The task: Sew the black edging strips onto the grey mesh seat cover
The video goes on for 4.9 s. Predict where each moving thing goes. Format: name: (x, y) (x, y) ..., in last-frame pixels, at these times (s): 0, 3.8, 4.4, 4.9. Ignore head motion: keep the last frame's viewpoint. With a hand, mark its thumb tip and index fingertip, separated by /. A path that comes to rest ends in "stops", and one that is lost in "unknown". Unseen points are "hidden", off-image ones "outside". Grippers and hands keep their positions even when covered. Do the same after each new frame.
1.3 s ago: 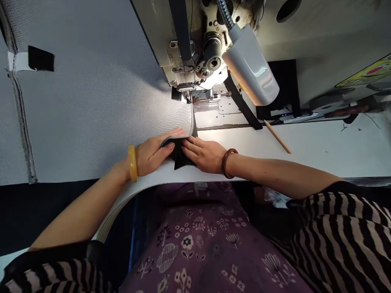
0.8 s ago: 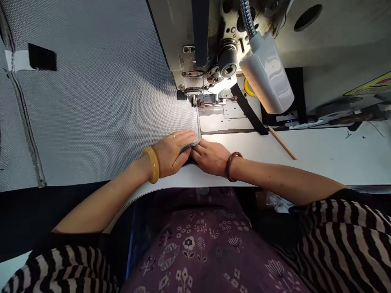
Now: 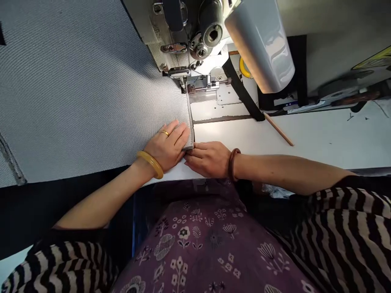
grey mesh seat cover: (86, 94) outside stops
steel bobbin slide plate: (203, 94) (223, 93) (218, 88) (218, 88)
left hand: (185, 147)/(190, 130) (213, 135)/(207, 117) (212, 129)/(218, 108) (211, 127)/(218, 113)
right hand: (184, 162)/(187, 160) (233, 86)/(224, 74) (213, 115)/(214, 96) (272, 128)/(271, 121)

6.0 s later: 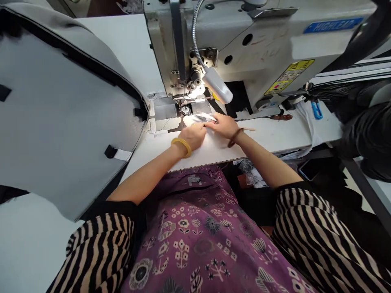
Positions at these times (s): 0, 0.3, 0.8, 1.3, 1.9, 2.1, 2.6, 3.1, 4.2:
blue-handled thread snips: (206, 119) (217, 119) (236, 120) (255, 121) (264, 124) stops
left hand: (207, 134)/(208, 134) (182, 121)/(181, 125) (182, 117)/(182, 119) unknown
right hand: (211, 122)/(215, 124) (192, 113)/(197, 113) (192, 111)/(197, 111) (251, 125)/(252, 120) (306, 75)/(303, 87) (297, 77)/(297, 86) (291, 138)/(281, 142) (315, 104)/(313, 97) (311, 98)/(314, 105)

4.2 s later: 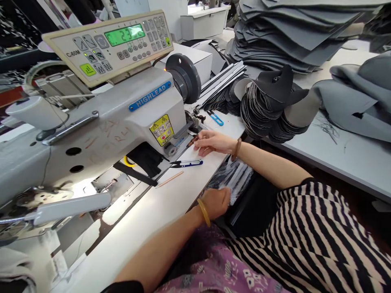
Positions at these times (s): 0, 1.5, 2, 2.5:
left hand: (230, 192)/(229, 200) (228, 185)/(232, 198) (220, 175)/(224, 182) (216, 171)/(218, 175)

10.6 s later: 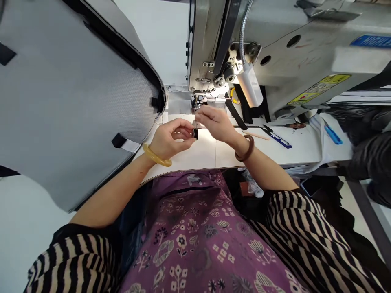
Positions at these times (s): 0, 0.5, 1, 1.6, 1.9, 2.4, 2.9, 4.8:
bobbin wound with black thread: (195, 133) (191, 127) (194, 136) (193, 133) (210, 115) (203, 103) hidden (202, 108)
left hand: (194, 138)/(191, 129) (193, 136)/(190, 127) (195, 136)/(192, 132) (193, 128)/(194, 131) (202, 127)/(200, 137) (200, 118)/(199, 111) (200, 116)/(200, 115) (199, 131)/(200, 124)
right hand: (195, 124)/(201, 131) (191, 131)/(198, 136) (193, 125)/(199, 132) (197, 139)/(193, 134) (207, 114)/(211, 124) (206, 108)/(207, 111) (210, 114)/(211, 115) unknown

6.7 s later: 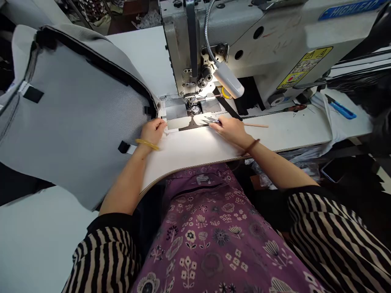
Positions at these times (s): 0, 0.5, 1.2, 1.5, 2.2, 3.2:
grey mesh seat cover: (76, 118) (76, 118) (76, 118) (76, 118) (76, 118) (53, 121)
blue-handled thread snips: (213, 121) (195, 137) (285, 125) stops
steel bobbin slide plate: (211, 106) (211, 106) (211, 106) (209, 106) hidden (198, 110)
left hand: (165, 124)/(165, 128) (169, 130)/(169, 131) (177, 109)/(180, 110) (176, 105)/(181, 104) (180, 101)/(180, 108) (156, 116)/(163, 119)
right hand: (211, 124)/(218, 126) (194, 139)/(202, 136) (244, 117)/(243, 116) (207, 117)/(205, 113) unknown

